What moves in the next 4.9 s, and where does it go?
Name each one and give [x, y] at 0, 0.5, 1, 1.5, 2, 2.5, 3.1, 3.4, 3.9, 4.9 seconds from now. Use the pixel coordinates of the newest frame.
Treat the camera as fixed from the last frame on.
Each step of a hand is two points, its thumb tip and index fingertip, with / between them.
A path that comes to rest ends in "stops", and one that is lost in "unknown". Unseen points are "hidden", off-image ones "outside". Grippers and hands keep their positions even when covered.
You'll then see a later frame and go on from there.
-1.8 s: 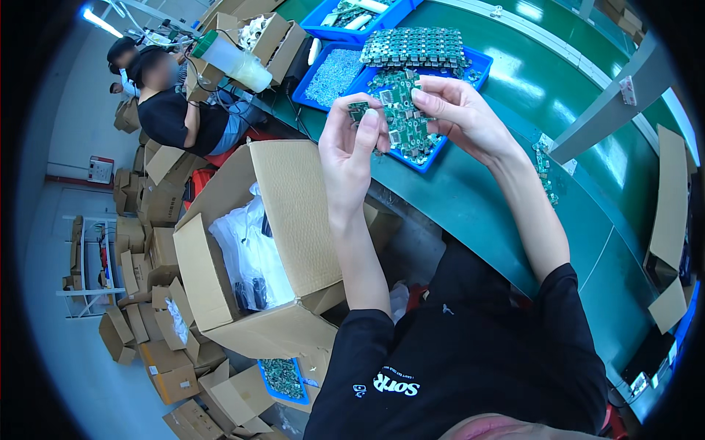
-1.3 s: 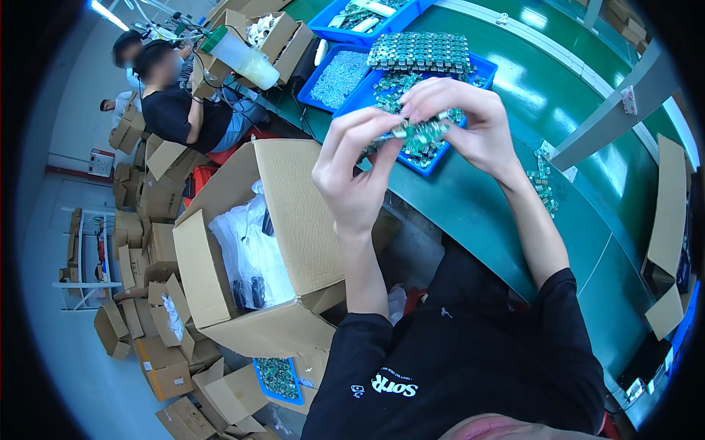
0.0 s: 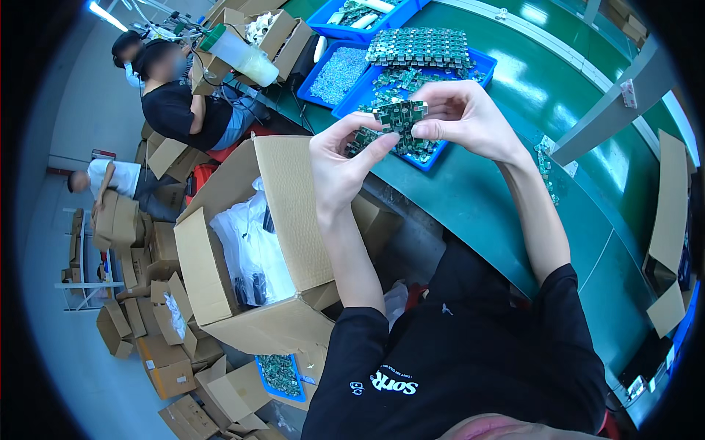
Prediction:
green circuit board panel: [399, 119] [391, 99] [390, 102] [413, 116] [409, 96] [410, 90] [405, 94] [403, 93] [403, 86] [403, 97]
left hand: [393, 138]/[382, 126] [392, 122]/[383, 115] [387, 121]/[377, 116] [417, 137]/[404, 122] [408, 128]/[402, 115] [409, 101]/[406, 98] [407, 102]/[405, 104] [404, 99]/[400, 98] [400, 94]/[392, 102] [399, 101]/[392, 92]
right hand: [413, 127]/[411, 114] [402, 115]/[407, 100] [404, 121]/[401, 91] [407, 104]/[409, 98] [415, 81]/[410, 95] [414, 94]/[415, 86] [412, 97]/[407, 93] [413, 100]/[411, 85] [419, 92]/[417, 74] [415, 101]/[410, 91]

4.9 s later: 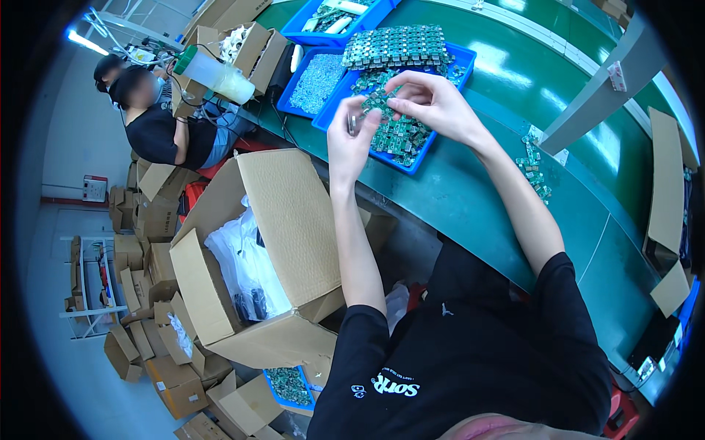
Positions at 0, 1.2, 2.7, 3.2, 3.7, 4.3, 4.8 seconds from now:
green circuit board panel: [380, 101] [375, 103] [388, 109] [385, 115] [376, 111] hidden hidden
left hand: [376, 106]/[369, 97] [371, 111]/[370, 109] [389, 116]/[399, 119] [385, 125]/[393, 133] [377, 116]/[384, 125] [359, 98]/[346, 92] [365, 91]/[367, 84]
right hand: [392, 104]/[387, 94] [387, 110]/[382, 93] [391, 91]/[389, 91] [391, 96]/[387, 110] [383, 114]/[381, 104] [405, 124]/[392, 109] [395, 79]/[393, 72]

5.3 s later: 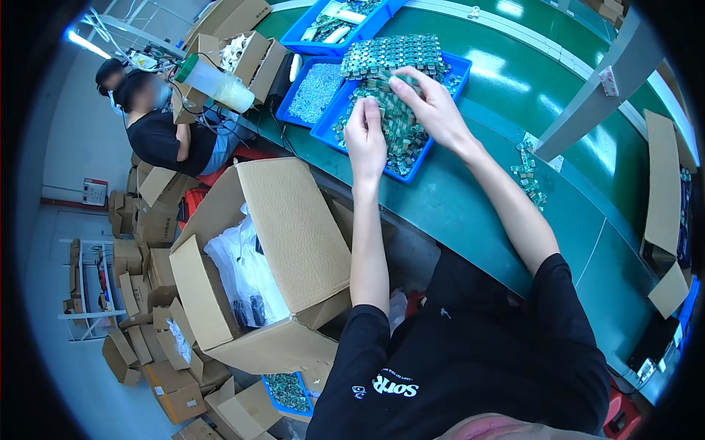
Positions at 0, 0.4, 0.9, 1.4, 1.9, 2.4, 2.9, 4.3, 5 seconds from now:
green circuit board panel: [386, 97] [388, 110] [385, 113] [377, 107] [390, 100] [369, 105] [369, 115] [370, 108] [379, 103]
left hand: [370, 100]/[375, 111] [407, 129]/[386, 122] [370, 120]/[375, 114] [374, 120]/[376, 113] [367, 121]/[360, 111] [370, 116]/[366, 108] [370, 125]/[369, 120] [370, 118]/[363, 117] [363, 111]/[360, 102]
right hand: [390, 87]/[392, 87] [393, 90]/[389, 104] [395, 84]/[391, 86] [383, 112]/[391, 96] [384, 99]/[389, 78] [381, 109]/[391, 106] [385, 111]/[387, 117] [390, 114]/[395, 109] [397, 96]/[398, 68]

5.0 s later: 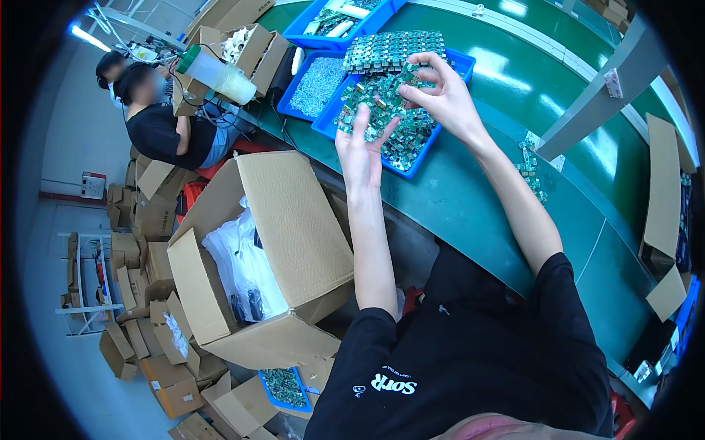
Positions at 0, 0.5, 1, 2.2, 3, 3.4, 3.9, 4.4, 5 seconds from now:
green circuit board panel: [383, 97] [377, 100] [378, 107] [385, 114] [376, 107] [374, 107] [370, 111] [371, 110] [366, 122]
left hand: [367, 104]/[364, 95] [393, 106]/[371, 94] [387, 110]/[382, 101] [391, 120]/[388, 113] [382, 110]/[373, 104] [379, 104]/[372, 103] [374, 113]/[364, 107] [365, 115]/[364, 105] [382, 128]/[372, 115]
right hand: [401, 90]/[403, 62] [403, 93]/[404, 81] [390, 104]/[389, 94] [386, 112]/[389, 94] [391, 108]/[391, 92] [392, 105]/[394, 91] [389, 110]/[389, 91] [389, 109]/[393, 97] [388, 121]/[390, 116]

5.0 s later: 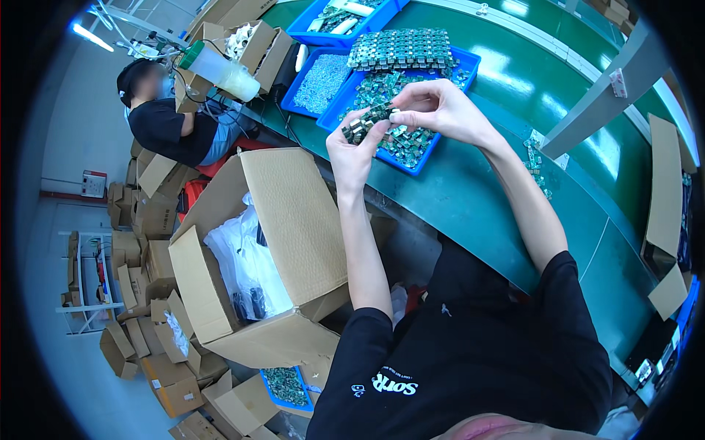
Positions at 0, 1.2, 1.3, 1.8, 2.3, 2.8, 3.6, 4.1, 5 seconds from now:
green circuit board panel: [373, 118] [381, 112] [383, 111] [383, 112] [386, 115] [381, 110] [379, 106] [384, 103] [384, 95]
left hand: [389, 124]/[379, 111] [386, 116]/[374, 109] [388, 114]/[375, 108] [394, 120]/[384, 110] [398, 125]/[390, 114] [384, 113]/[378, 107] [388, 107]/[381, 101] [387, 108]/[375, 100] [382, 95]/[374, 95]
right hand: [396, 117]/[397, 112] [392, 108]/[399, 99] [392, 107]/[398, 98] [395, 101]/[397, 98] [398, 100]/[395, 104] [396, 107]/[392, 97] [398, 104]/[396, 89] stops

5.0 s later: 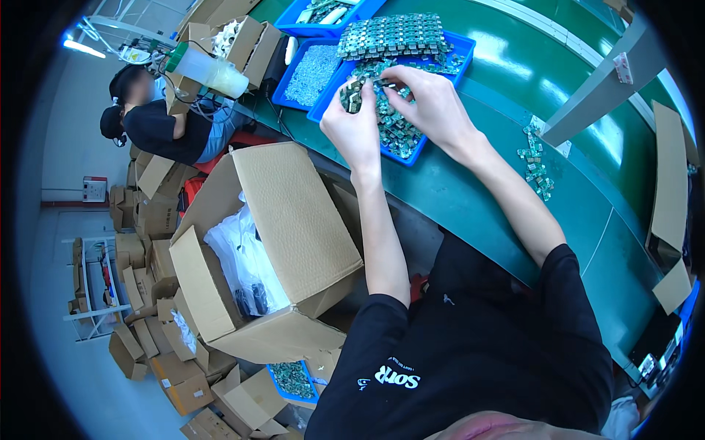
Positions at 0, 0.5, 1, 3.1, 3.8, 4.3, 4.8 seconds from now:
left hand: [370, 86]/[362, 86] [398, 96]/[384, 81] [396, 103]/[384, 87] [377, 117]/[360, 107] [375, 111]/[364, 103] [374, 103]/[362, 103] [367, 94]/[362, 95]
right hand: [391, 93]/[386, 76] [391, 88]/[388, 74] [387, 90]/[386, 75] [380, 104]/[378, 71] [376, 99]/[374, 76] [380, 90]/[380, 69] [398, 64]/[390, 56]

